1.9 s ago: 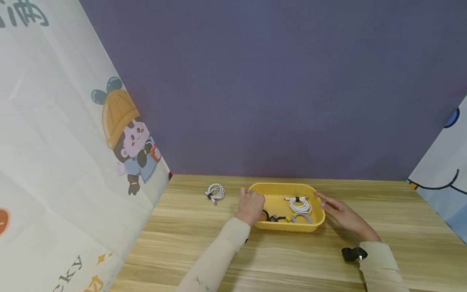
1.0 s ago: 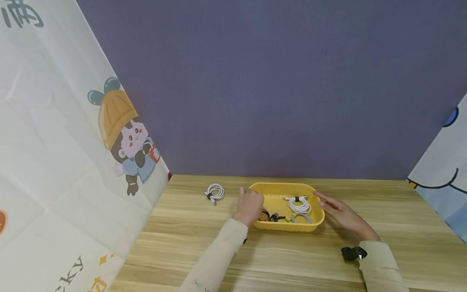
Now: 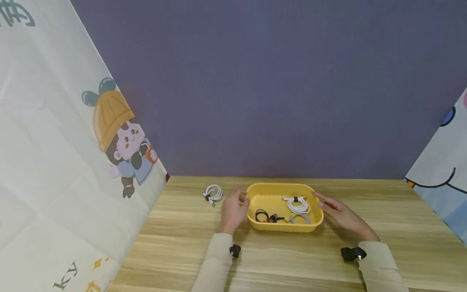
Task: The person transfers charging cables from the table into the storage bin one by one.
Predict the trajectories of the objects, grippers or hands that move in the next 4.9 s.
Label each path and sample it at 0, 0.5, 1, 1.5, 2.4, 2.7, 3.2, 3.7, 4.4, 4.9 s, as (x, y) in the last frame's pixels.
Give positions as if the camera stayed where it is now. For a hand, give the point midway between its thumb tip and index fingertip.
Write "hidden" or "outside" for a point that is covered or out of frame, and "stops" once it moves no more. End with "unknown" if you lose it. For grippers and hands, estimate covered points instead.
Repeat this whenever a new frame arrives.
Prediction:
left hand: (250, 197) (239, 197) (221, 198) (217, 200) (219, 205) (220, 206) (222, 205) (223, 205) stops

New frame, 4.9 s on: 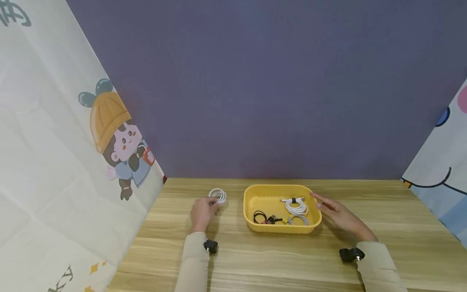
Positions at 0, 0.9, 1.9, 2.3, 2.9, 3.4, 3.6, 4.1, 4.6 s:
small coiled white charging cable with black strap: (217, 197) (220, 195) (224, 193) (225, 193) (227, 193) (228, 192) stops
left hand: (223, 204) (225, 201) (229, 200) (230, 200) (233, 200) (234, 199) (234, 199) stops

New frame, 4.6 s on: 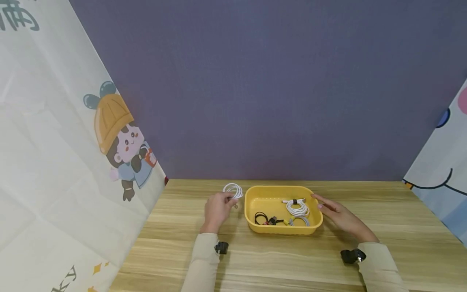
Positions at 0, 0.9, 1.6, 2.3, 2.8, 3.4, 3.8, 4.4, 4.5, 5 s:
small coiled white charging cable with black strap: (233, 192) (240, 193) (244, 193) (250, 193) (253, 193) (261, 189) (264, 190) (268, 187) (269, 187) (272, 186)
left hand: (239, 199) (247, 201) (251, 201) (256, 202) (260, 202) (268, 199) (271, 200) (276, 195) (276, 194) (281, 193)

